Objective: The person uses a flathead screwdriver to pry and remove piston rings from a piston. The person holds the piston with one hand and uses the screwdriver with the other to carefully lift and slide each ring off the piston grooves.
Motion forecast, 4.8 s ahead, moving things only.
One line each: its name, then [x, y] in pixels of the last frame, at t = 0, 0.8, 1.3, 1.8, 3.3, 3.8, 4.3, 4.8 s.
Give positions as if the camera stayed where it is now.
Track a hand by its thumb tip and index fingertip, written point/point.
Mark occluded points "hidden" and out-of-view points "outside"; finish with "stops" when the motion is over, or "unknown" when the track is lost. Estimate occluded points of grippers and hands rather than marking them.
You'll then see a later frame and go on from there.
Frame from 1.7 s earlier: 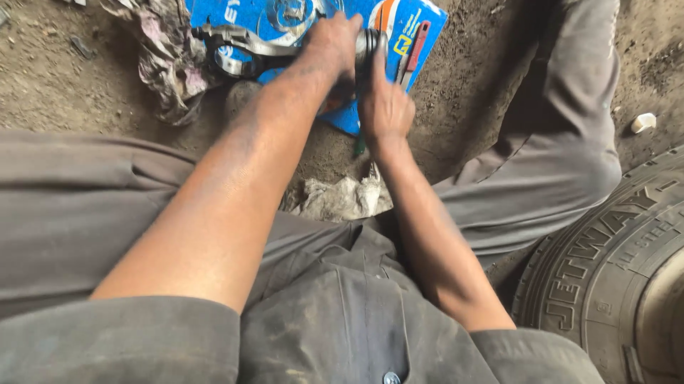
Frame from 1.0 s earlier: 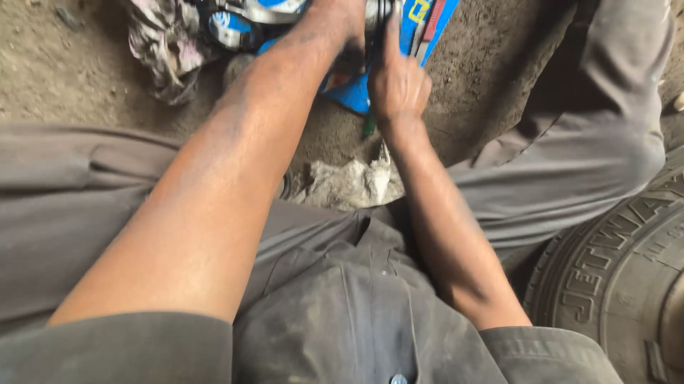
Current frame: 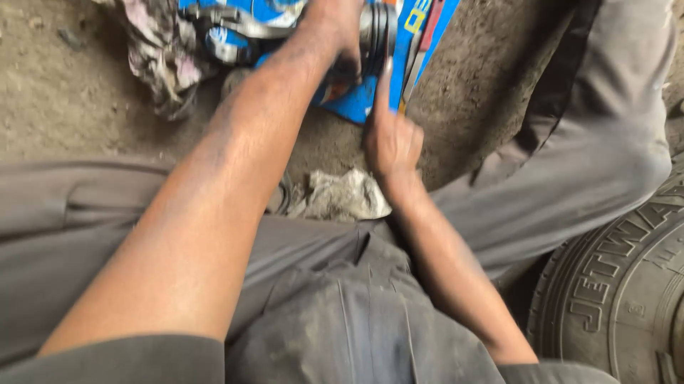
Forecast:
piston with connecting rod: [305, 29] [292, 34] [291, 35] [298, 20] hidden [302, 14] [303, 14] [297, 34]
right hand: [382, 102]/[398, 47] [374, 101]/[387, 39] [371, 95]/[385, 37] [375, 95]/[386, 35] [380, 81]/[398, 30] [377, 87]/[395, 33] [380, 77]/[397, 21] [379, 91]/[395, 34]

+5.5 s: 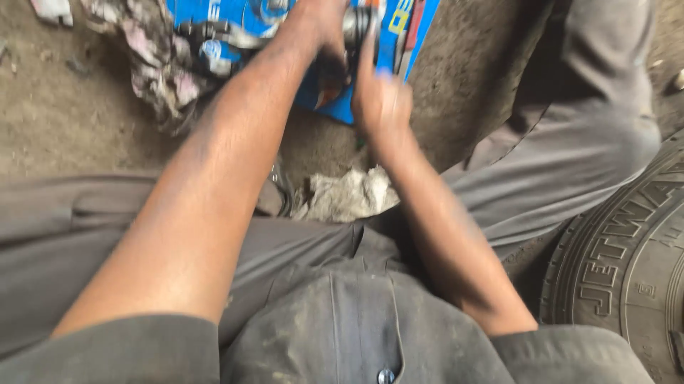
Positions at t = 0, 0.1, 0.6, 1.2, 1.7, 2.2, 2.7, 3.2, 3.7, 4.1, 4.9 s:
piston with connecting rod: [294, 34] [291, 48] [292, 29] [291, 52] [289, 45] [287, 36] [301, 33] [300, 44] [297, 47] [295, 53] [300, 50]
short hacksaw blade piece: hidden hidden hidden hidden hidden hidden [406, 92] [408, 97] [373, 62] [369, 59] [373, 56]
right hand: [365, 95]/[380, 42] [366, 109]/[379, 54] [370, 96]/[380, 45] [372, 91]/[381, 35] [368, 100]/[375, 50] [366, 70]/[374, 23] [395, 153]/[411, 110] [403, 127]/[415, 110] [369, 117]/[381, 73] [373, 104]/[378, 60] [375, 104]/[377, 52]

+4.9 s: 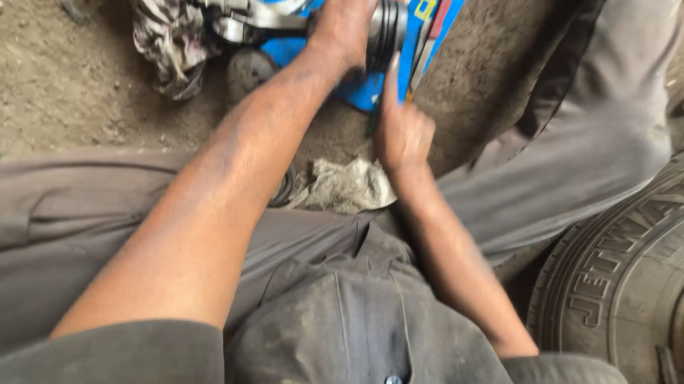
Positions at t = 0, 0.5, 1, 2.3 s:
piston with connecting rod: [318, 28] [320, 18] [335, 19] [292, 44]
short hacksaw blade piece: [397, 45] [462, 71] [428, 50] outside
red-handled knife: [431, 41] [431, 41] [431, 41] outside
long orange hacksaw blade: [410, 92] [410, 92] [410, 92] [420, 125]
left hand: [360, 73]/[368, 3] [366, 67]/outside [376, 55]/[369, 2] outside
right hand: [392, 96]/[402, 41] [444, 126]/[449, 117] [425, 79]/[445, 75] [454, 77]/[462, 34]

